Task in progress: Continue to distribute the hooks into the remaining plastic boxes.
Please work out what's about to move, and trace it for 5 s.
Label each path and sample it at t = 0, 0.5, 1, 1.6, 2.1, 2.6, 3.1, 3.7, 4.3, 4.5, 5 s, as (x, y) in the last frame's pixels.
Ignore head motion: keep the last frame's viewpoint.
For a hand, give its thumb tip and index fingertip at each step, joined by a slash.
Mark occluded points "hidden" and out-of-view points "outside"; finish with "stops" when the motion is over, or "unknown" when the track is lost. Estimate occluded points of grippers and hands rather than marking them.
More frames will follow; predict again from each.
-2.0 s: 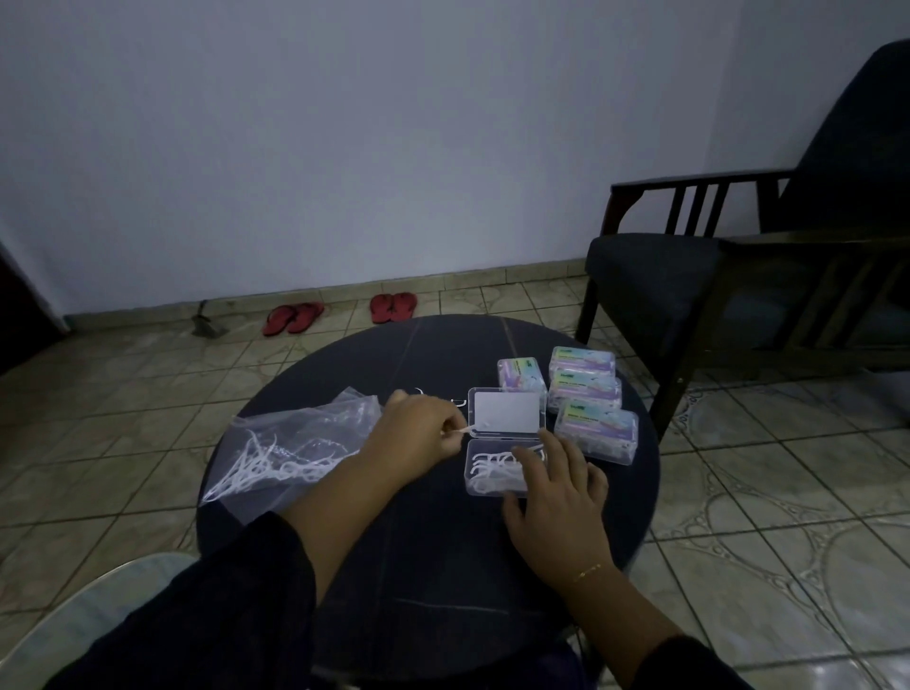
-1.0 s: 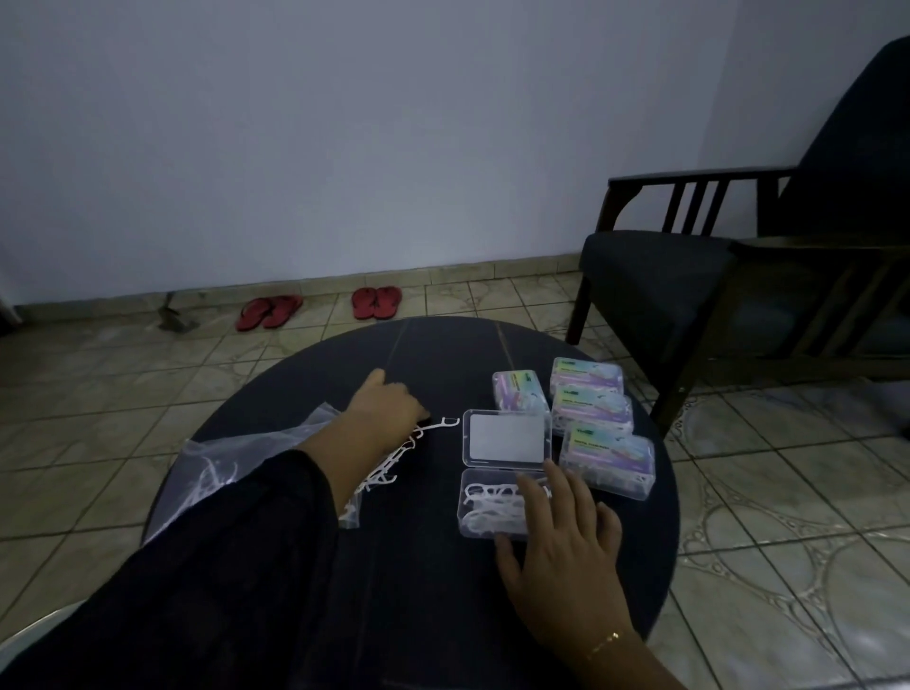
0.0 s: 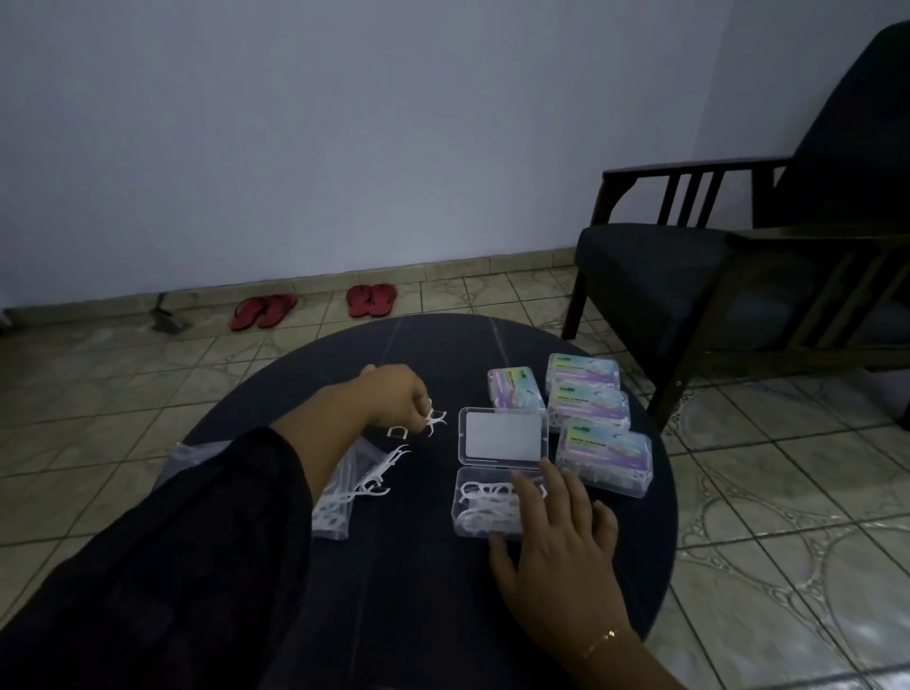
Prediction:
white floss picks: (432, 418) (436, 407) (445, 423) (503, 475) (500, 510) hidden hidden hidden hidden hidden hidden
white floss picks: (391, 458) (391, 458) (391, 458) (391, 458) (391, 458) (391, 458) (384, 482) (388, 492) hidden hidden hidden
left hand: (424, 420)/(427, 416) (421, 407)/(415, 410) (424, 425)/(428, 427) (482, 452)/(497, 440) (474, 518)/(482, 492) (313, 534)/(309, 489) (307, 534)/(287, 486) (310, 520)/(287, 468) stops
right hand: (498, 538)/(522, 483) (497, 539)/(521, 484) (496, 542)/(520, 486) (498, 556)/(524, 495) (497, 535)/(497, 497) (383, 506)/(395, 494) (377, 488)/(377, 472) (378, 490)/(387, 485) (468, 491)/(465, 470) (391, 496)/(398, 483) (374, 503)/(379, 481)

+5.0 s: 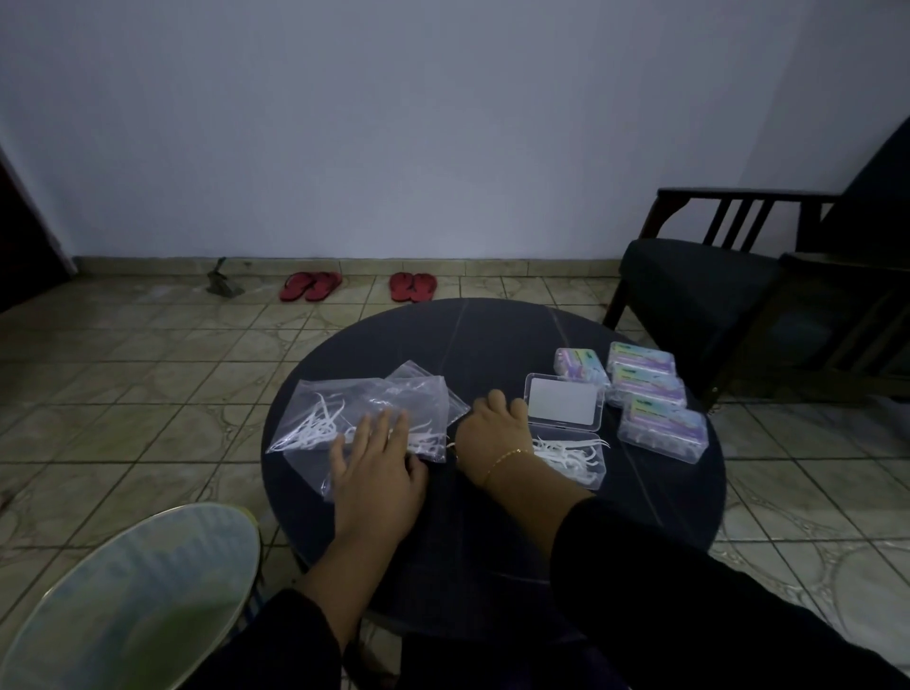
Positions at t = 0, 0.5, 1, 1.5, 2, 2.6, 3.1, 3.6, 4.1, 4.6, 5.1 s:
clear plastic bag: (364, 410) (364, 410) (364, 410) (364, 410) (383, 420) (410, 408) (432, 384) (430, 377) (417, 369) (428, 364) (438, 363)
left hand: (411, 447)/(397, 404) (412, 448)/(398, 405) (416, 451)/(403, 405) (426, 454)/(416, 396) (316, 397)/(289, 421) (332, 363)/(340, 371) (347, 317)/(361, 337) (345, 313)/(353, 328) (328, 309)/(341, 323) (342, 306)/(355, 311) (357, 288)/(369, 300)
right hand: (465, 440)/(465, 425) (461, 449)/(473, 425) (556, 449)/(558, 438) (545, 450)/(532, 418) (439, 439)/(438, 430) (470, 479)/(454, 447) (484, 483)/(483, 471) (470, 475)/(464, 454) (442, 478)/(460, 440) (437, 466)/(447, 440) (452, 468)/(465, 454)

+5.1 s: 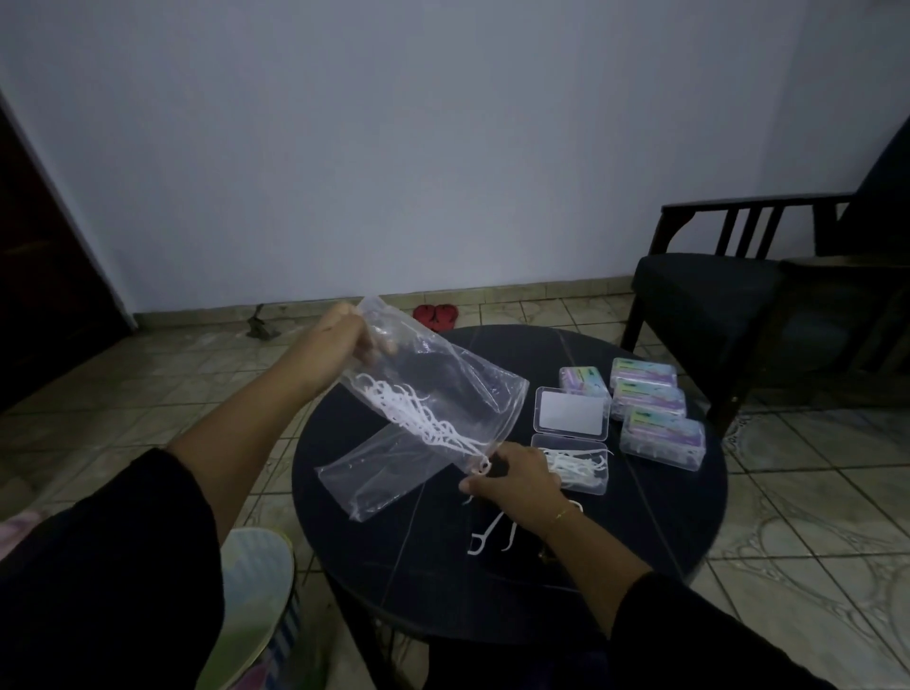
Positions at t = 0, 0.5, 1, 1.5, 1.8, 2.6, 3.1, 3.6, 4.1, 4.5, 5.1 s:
clear plastic bag: (437, 387) (436, 384) (438, 381) (438, 373) (432, 369) (452, 370) (453, 368) (459, 366) (453, 368) (449, 370) (402, 412)
white floss pick: hidden hidden hidden hidden hidden (456, 426) (456, 426) (483, 416) (469, 429) (465, 433) (502, 433)
left hand: (362, 327)/(374, 337) (378, 318)/(383, 326) (379, 314)/(385, 325) (378, 315)/(378, 321) (368, 303)/(371, 315) (389, 305)/(388, 312) (388, 309)/(388, 314) (394, 319)/(390, 319) (385, 318)/(386, 322) (375, 311)/(384, 317) (336, 397)/(342, 407)
right hand: (457, 483)/(469, 470) (473, 459)/(482, 462) (474, 455)/(484, 468) (479, 471)/(496, 434) (476, 453)/(482, 452) (465, 454)/(476, 444) (469, 450)/(475, 451) (496, 444)/(486, 462) (507, 436)/(488, 434) (480, 452)/(476, 440) (498, 452)/(505, 475)

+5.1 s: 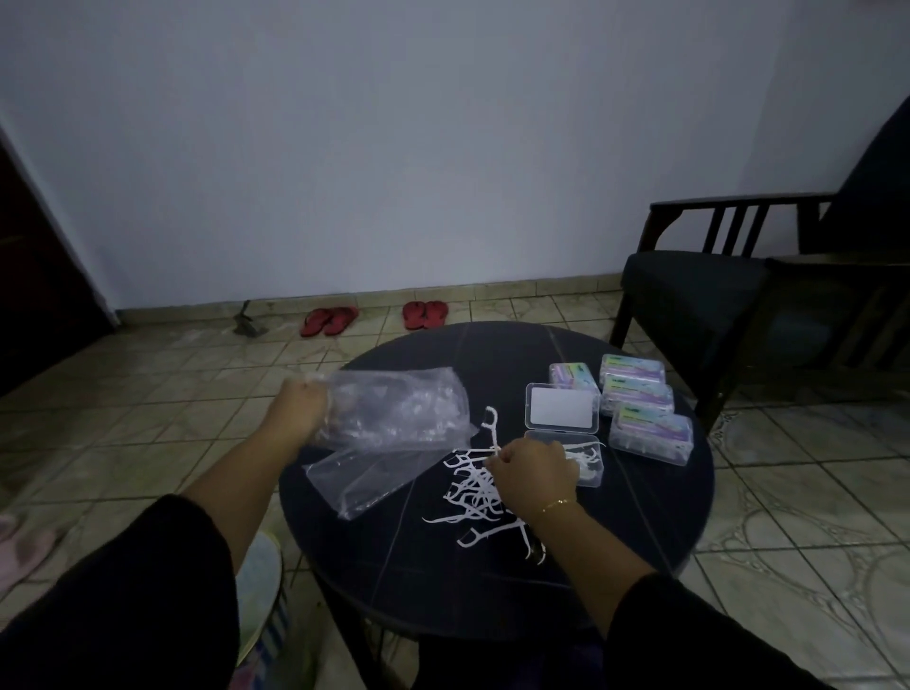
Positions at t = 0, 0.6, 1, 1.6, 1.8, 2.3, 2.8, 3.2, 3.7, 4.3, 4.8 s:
clear plastic bag: (391, 408) (380, 436) stops
bunch of white floss picks: (473, 489) (473, 489) (473, 489) (473, 489) (473, 489) (473, 489) (473, 489) (492, 513) (509, 505) (524, 435) (581, 434)
left hand: (324, 394)/(331, 404) (418, 458)/(398, 425) (505, 521)/(487, 450) (494, 515)/(490, 489) (495, 519)/(492, 500) (484, 512)/(486, 506) (499, 538)/(480, 452) (493, 531)/(485, 463) (487, 509)/(485, 500) (501, 441)/(497, 441) (566, 442)/(557, 402)
right hand: (488, 449)/(495, 471) (499, 477)/(498, 458) (514, 530)/(538, 471) (542, 513)/(552, 512) (546, 508)/(551, 504) (565, 474)/(578, 488) (558, 449)/(569, 435) (534, 532)/(543, 488) (561, 509)/(569, 497) (569, 432)/(571, 417) (588, 465)/(600, 435)

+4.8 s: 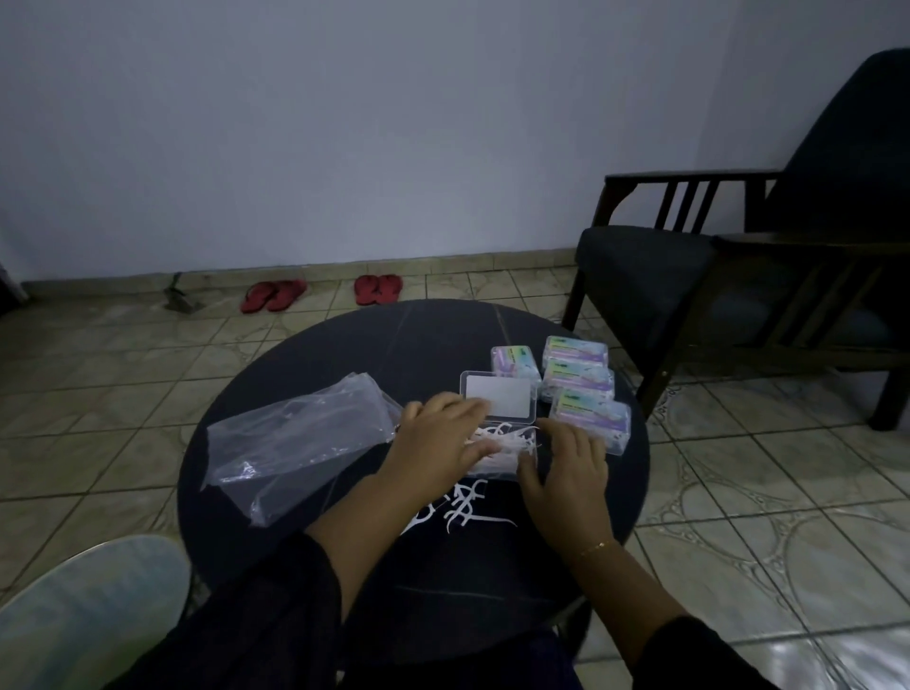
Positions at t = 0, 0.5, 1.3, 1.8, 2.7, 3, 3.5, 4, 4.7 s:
left hand: (499, 436)/(492, 391) (495, 439)/(497, 397) (476, 468)/(462, 452) (480, 465)/(479, 422) (476, 463)/(475, 421) (474, 463)/(474, 421) (473, 454)/(472, 422) (471, 451)/(472, 421) (403, 521)/(405, 466)
right hand: (522, 458)/(536, 426) (506, 467)/(502, 454) (504, 461)/(504, 416) (522, 453)/(541, 411) (535, 442)/(528, 419) (536, 447)/(532, 413) (537, 435)/(531, 434) (560, 414)/(547, 418) (473, 495)/(442, 457)

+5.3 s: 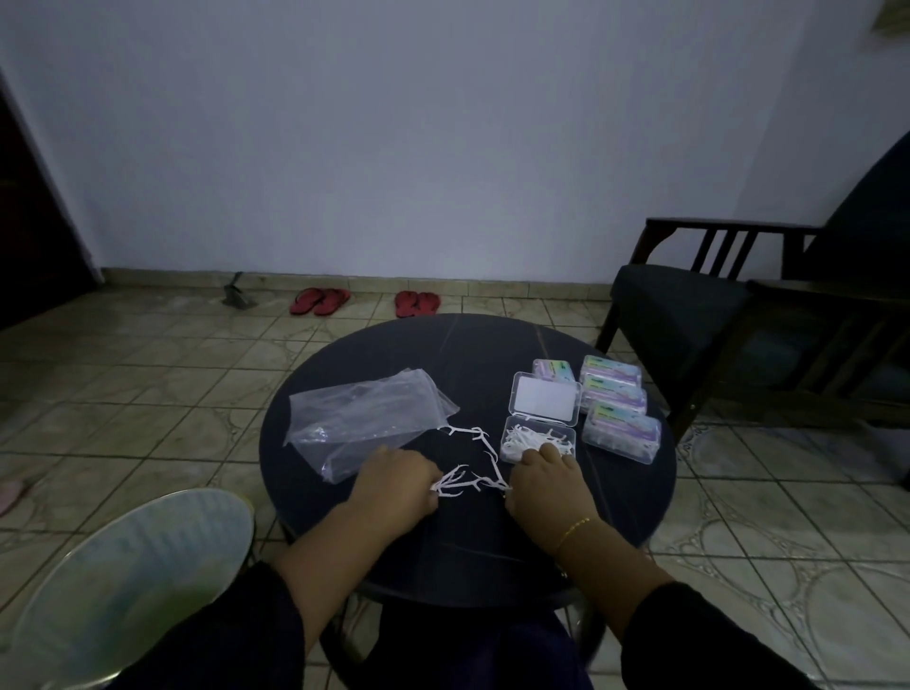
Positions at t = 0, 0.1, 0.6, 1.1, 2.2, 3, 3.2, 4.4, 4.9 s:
small bunch of white floss picks: (454, 482) (453, 484) (458, 459) (550, 406) hidden hidden hidden hidden hidden
white floss pick: hidden hidden hidden hidden hidden (459, 490) (459, 490) (462, 487) (553, 422)
white floss pick: hidden hidden hidden hidden hidden (475, 463) (475, 463) (545, 424) hidden
left hand: (431, 485)/(424, 488) (432, 486)/(431, 481) (445, 476)/(446, 476) (526, 424)/(527, 413) (546, 428)/(545, 402) (453, 497)/(454, 440) (455, 485)/(460, 443) (437, 496)/(438, 495) (529, 427)/(531, 424)
right hand: (509, 477)/(512, 471) (508, 478)/(512, 471) (535, 430)/(543, 417) (563, 437)/(571, 416) (558, 440)/(565, 414) (480, 495)/(499, 505) (481, 530)/(495, 514) (553, 425)/(554, 408) (568, 439)/(574, 428)

